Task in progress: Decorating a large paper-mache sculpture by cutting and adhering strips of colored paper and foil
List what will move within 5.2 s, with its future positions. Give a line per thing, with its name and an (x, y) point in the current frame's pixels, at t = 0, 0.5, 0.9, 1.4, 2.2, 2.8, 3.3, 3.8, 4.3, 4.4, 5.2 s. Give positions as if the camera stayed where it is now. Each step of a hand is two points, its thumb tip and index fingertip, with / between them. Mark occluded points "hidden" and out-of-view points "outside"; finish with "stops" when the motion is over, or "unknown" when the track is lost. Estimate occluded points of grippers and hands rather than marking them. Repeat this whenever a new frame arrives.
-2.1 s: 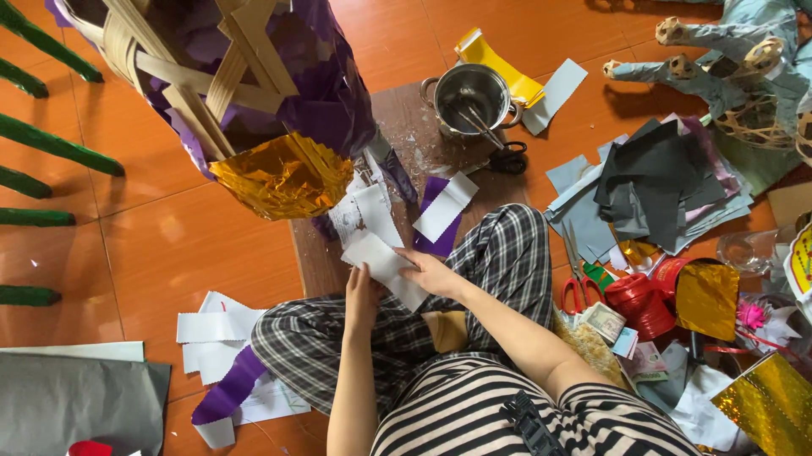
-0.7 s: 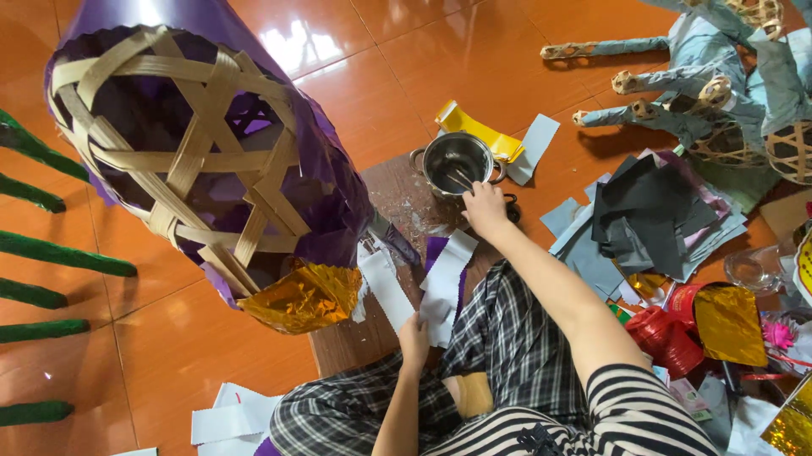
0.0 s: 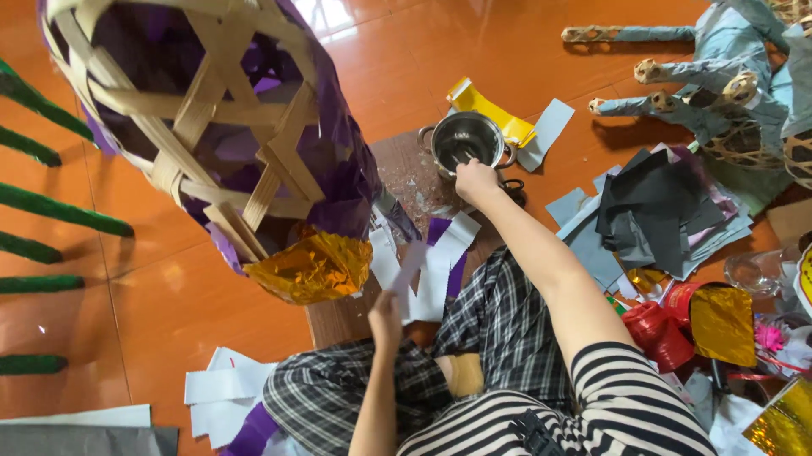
purple paper strip with white back: (405, 275) (379, 285) (378, 274) (376, 283) (368, 285) (373, 286) (372, 287) (365, 282) (351, 276) (352, 270) (362, 281)
thin glue brush: (467, 161) (478, 218) (387, 284) (363, 303) (364, 297) (346, 285) (357, 279) (363, 275) (392, 321) (384, 324) (447, 210)
left hand: (396, 297)/(397, 291) (381, 294)/(371, 290) (384, 289)/(376, 284) (382, 296)/(382, 295) (368, 293)/(373, 291) (374, 296)/(377, 295) (373, 300)/(375, 297) (367, 295)/(371, 293) (349, 280)/(357, 270) (340, 276)/(356, 265) (342, 290)/(354, 286)
right hand: (463, 175)/(466, 173) (498, 235)/(488, 227) (432, 295)/(423, 285) (415, 315)/(401, 301) (420, 313)/(403, 296) (394, 297)/(382, 289) (406, 292)/(393, 284) (410, 287)/(391, 276) (422, 325)/(407, 309) (424, 329)/(408, 312) (381, 286)/(359, 273)

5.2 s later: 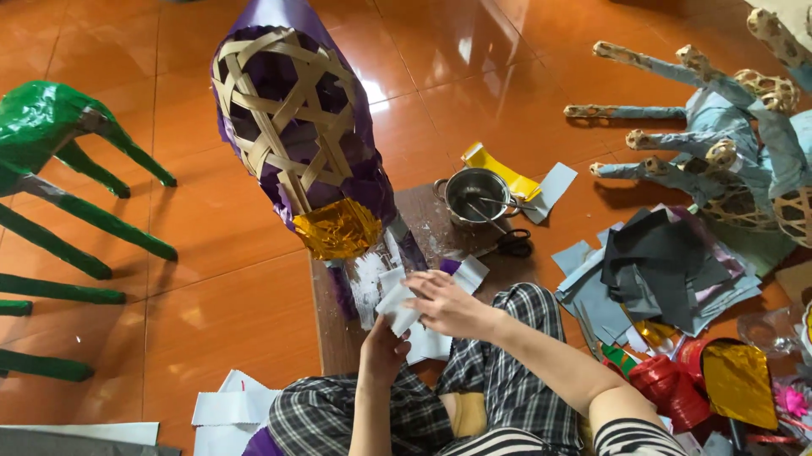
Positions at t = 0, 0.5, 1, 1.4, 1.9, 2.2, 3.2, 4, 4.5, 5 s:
purple paper strip with white back: (402, 305) (403, 304) (383, 282) (266, 33) (262, 39) (264, 32) (266, 53) hidden hidden hidden
purple paper strip with white back: (439, 342) (439, 342) (439, 342) (439, 342) (439, 342) (439, 342) (439, 342) (439, 342) (452, 302) (446, 320)
thin glue brush: (487, 217) (487, 217) (487, 217) (487, 217) (487, 217) (487, 217) (487, 217) (487, 217) (487, 217) (480, 185)
left hand: (382, 316)/(394, 313) (383, 329)/(378, 321) (308, 324)/(315, 316) (14, 62)/(92, 130) (132, 40)/(172, 62) (174, 44)/(206, 84) (192, 117)/(231, 104) (211, 171)/(232, 149) (410, 336)/(406, 331) (449, 342)/(430, 332)
right hand: (420, 309)/(402, 293) (423, 305)/(416, 306) (446, 242)/(453, 249) outside outside/(369, 42) (341, 20)/(338, 55) (358, 55)/(324, 30) (401, 164)/(396, 148) (444, 319)/(448, 322) (495, 217)/(497, 218)

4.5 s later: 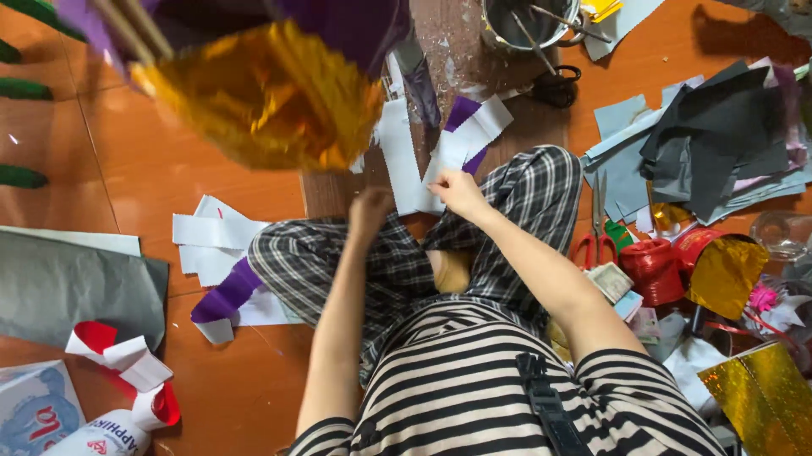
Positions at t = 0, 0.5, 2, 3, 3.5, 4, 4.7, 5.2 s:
purple paper strip with white back: (443, 168) (431, 184) (376, 179) (366, 170) (370, 174) (369, 173) (365, 176) (368, 164)
thin glue brush: (534, 43) (524, 11) (359, 191) (371, 223) (329, 170) (346, 165) (493, 92) (504, 85)
left hand: (389, 195)/(384, 189) (430, 204)/(411, 191) (372, 185)/(370, 180) (356, 177)/(361, 180) (360, 185)/(367, 186) (360, 182)/(366, 184) (350, 180)/(364, 168) (355, 178)/(364, 164)
right hand: (430, 183)/(433, 187) (520, 58)/(522, 59) (434, 203)/(421, 191) (418, 242)/(409, 233) (383, 187)/(376, 178) (396, 191)/(384, 174) (503, 127)/(506, 111) (416, 127)/(398, 98)

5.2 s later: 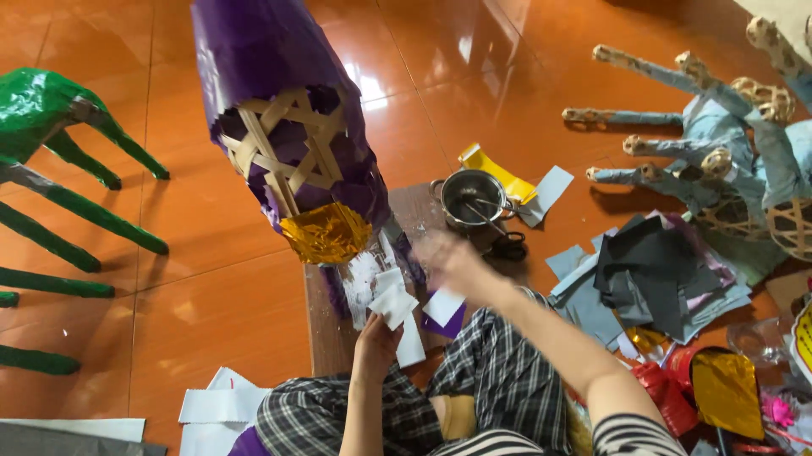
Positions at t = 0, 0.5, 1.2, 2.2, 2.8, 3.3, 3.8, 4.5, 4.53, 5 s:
purple paper strip with white back: (392, 301) (401, 295) (316, 125) (312, 121) (299, 120) (288, 121) hidden hidden hidden (259, 217)
purple paper strip with white back: (444, 304) (444, 304) (444, 304) (444, 304) (444, 304) (444, 304) (444, 304) (468, 311) (468, 311) (454, 330)
left hand: (382, 315)/(389, 303) (388, 331)/(382, 314) (114, 147)/(167, 158) (220, 112)/(239, 94) (197, 126)/(192, 64) (216, 163)/(214, 134) (190, 239)/(210, 184) (419, 368)/(424, 363) (420, 366)/(425, 361) (438, 350)/(439, 346)
right hand: (430, 266)/(414, 245) (423, 310)/(416, 311) (457, 41)/(463, 88) (382, 85)/(356, 46) (388, 91)/(367, 37) (376, 106)/(338, 56) (423, 173)/(413, 141) (461, 334)/(460, 327) (462, 333)/(461, 327) (462, 325)/(464, 321)

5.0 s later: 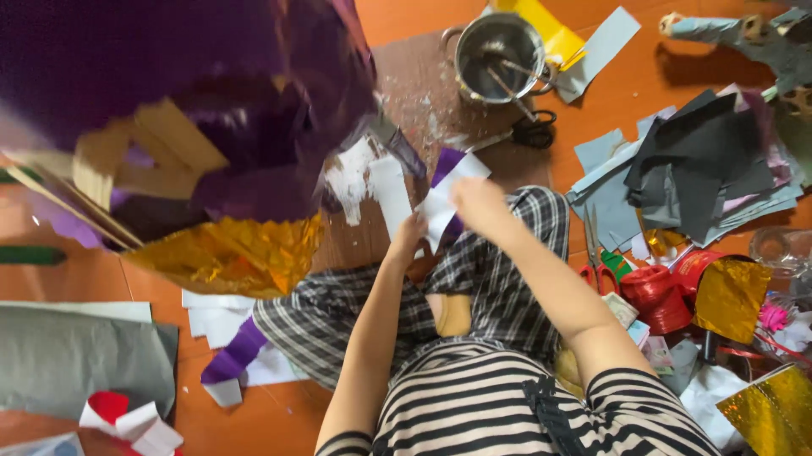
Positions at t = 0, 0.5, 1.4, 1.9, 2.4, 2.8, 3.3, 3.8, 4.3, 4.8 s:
purple paper strip with white back: (447, 200) (378, 209) (388, 202) stops
thin glue brush: (510, 92) (524, 67) (404, 217) (385, 217) (381, 222) (417, 270) (384, 205) (387, 193) (395, 185) (404, 172)
left hand: (427, 219)/(427, 214) (379, 225)/(365, 204) (387, 209)/(393, 211) (396, 213)/(402, 216) stops
right hand: (458, 197)/(460, 193) (520, 103)/(518, 107) (454, 234)/(444, 222) (446, 226)/(431, 218) (440, 240)/(426, 226) (455, 275)/(444, 264) (427, 222)/(421, 214) (427, 214)/(421, 205) (433, 209)/(424, 197) (433, 201)/(433, 197)

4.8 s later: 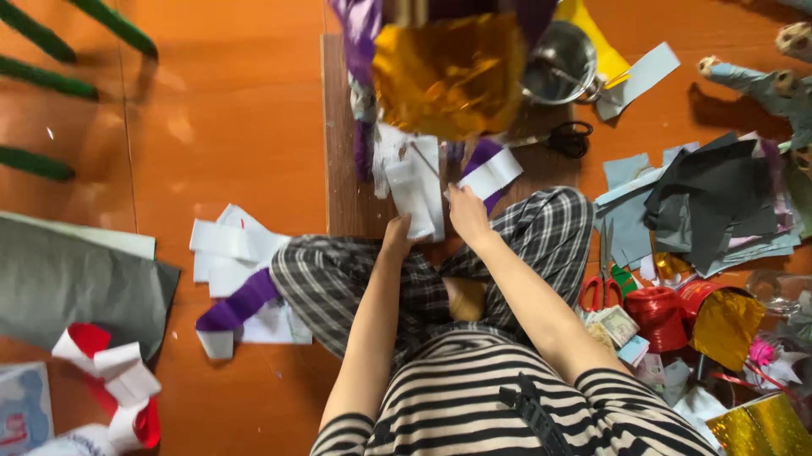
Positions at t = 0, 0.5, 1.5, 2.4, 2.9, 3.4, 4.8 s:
purple paper strip with white back: (409, 198) (401, 176) (417, 202) (432, 180) outside outside outside
thin glue brush: (429, 163) (547, 107) (581, 90) stops
left hand: (409, 208)/(413, 212) (404, 177)/(394, 177) (399, 198)/(416, 198) (400, 205)/(396, 193) unknown
right hand: (449, 197)/(450, 194) (547, 145)/(558, 123) (568, 368)/(492, 388) (496, 170)/(496, 165) outside outside outside

